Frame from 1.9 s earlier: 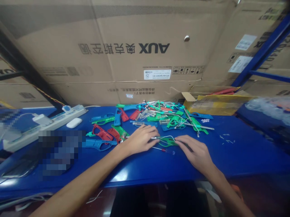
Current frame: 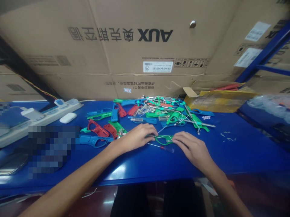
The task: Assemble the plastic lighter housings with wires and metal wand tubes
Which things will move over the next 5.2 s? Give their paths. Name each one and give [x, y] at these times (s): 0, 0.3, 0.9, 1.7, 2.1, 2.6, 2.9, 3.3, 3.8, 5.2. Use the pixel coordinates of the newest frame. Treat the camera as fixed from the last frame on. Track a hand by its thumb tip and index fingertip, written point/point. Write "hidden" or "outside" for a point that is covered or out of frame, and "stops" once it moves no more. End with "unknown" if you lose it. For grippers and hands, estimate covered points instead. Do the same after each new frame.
green lighter housing half: [167, 140] [167, 139] [166, 140] [166, 139] [169, 140] [161, 133] [162, 133] [159, 134] [158, 135] [156, 133]
metal wand tube with white wire: [155, 136] [155, 136] [153, 135] [153, 136] [153, 136] [146, 132] [147, 131] [150, 131] [152, 132] hidden
left hand: [156, 139]/[159, 138] [156, 139]/[158, 137] [154, 136]/[157, 134] [153, 136]/[152, 138] [154, 136]/[153, 138] [147, 133]/[145, 135] [147, 132]/[147, 130] [152, 134]/[151, 132] [153, 133]/[151, 133] [153, 131]/[152, 131]
right hand: [176, 140]/[172, 142] [176, 141]/[171, 141] [175, 143]/[171, 143] [174, 143]/[171, 143] [173, 123]/[171, 123] [168, 112]/[165, 112] [167, 113]/[165, 114] [159, 132]/[161, 133] [158, 131]/[160, 133] [158, 129]/[159, 131]

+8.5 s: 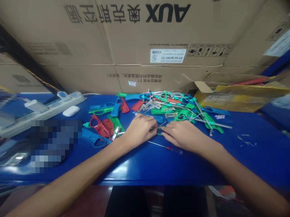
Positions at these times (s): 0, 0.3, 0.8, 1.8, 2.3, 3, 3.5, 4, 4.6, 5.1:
right hand: [164, 134]/[165, 134] [166, 134]/[163, 132] [164, 133]/[165, 131] [161, 137]/[168, 135] [166, 128]/[167, 127] [160, 122]/[159, 124] [159, 120]/[158, 121] [167, 124]/[169, 124] [167, 127]/[166, 129] [171, 130]/[164, 131]

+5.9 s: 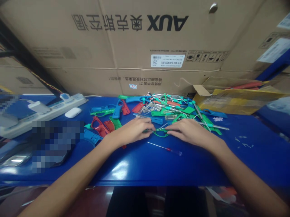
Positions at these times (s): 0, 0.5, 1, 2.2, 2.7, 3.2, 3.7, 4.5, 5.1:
green lighter housing half: [163, 133] [162, 133] [161, 133] [162, 133] [169, 132] stops
metal wand tube with white wire: [152, 131] [152, 131] [151, 131] [152, 131] [150, 131] [139, 132] stops
left hand: [152, 132]/[155, 133] [152, 132]/[154, 133] [151, 132]/[154, 133] [152, 132]/[155, 133] [151, 131]/[155, 127] [145, 117]/[145, 115] [116, 99]/[111, 102] [132, 110]/[130, 112] [150, 119]/[154, 110]
right hand: [168, 132]/[164, 131] [168, 132]/[163, 131] [168, 132]/[161, 130] [166, 132]/[162, 132] [172, 121]/[166, 121] [177, 113]/[172, 113] [175, 115]/[174, 114] [167, 118]/[167, 117] [170, 116]/[166, 116]

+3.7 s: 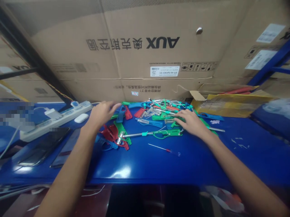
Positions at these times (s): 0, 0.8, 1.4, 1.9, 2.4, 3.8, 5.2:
teal plastic trigger piece: hidden hidden [167, 121] [157, 145] [160, 136] [160, 130] [161, 134]
left hand: [119, 105]/[115, 108] [134, 115]/[132, 117] [151, 122]/[154, 114] [156, 129]/[153, 129] [157, 132]/[157, 131] [158, 129]/[157, 128] [159, 133]/[156, 133]
right hand: [174, 119]/[172, 118] [167, 121]/[166, 121] [168, 119]/[165, 120] [161, 138]/[158, 135] [162, 134]/[161, 137] [166, 134]/[164, 132] [171, 139]/[173, 143]

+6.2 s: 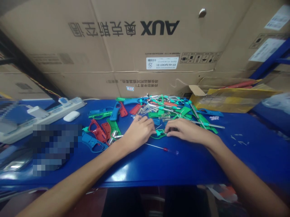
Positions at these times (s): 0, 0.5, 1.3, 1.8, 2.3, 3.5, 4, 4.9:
teal plastic trigger piece: [159, 133] [159, 133] [159, 132] [160, 132] [157, 131] [153, 135] stops
left hand: [157, 131]/[153, 131] [158, 131]/[154, 132] [158, 132]/[154, 132] [158, 132]/[155, 131] [155, 132]/[155, 132] [148, 132]/[147, 133] [147, 133]/[146, 133] [144, 130]/[144, 130]
right hand: [166, 135]/[166, 136] [166, 135]/[166, 136] [165, 134]/[167, 136] [165, 134]/[167, 136] [165, 138]/[158, 136] [159, 137]/[156, 139] [165, 128]/[161, 128] [172, 130]/[174, 131]

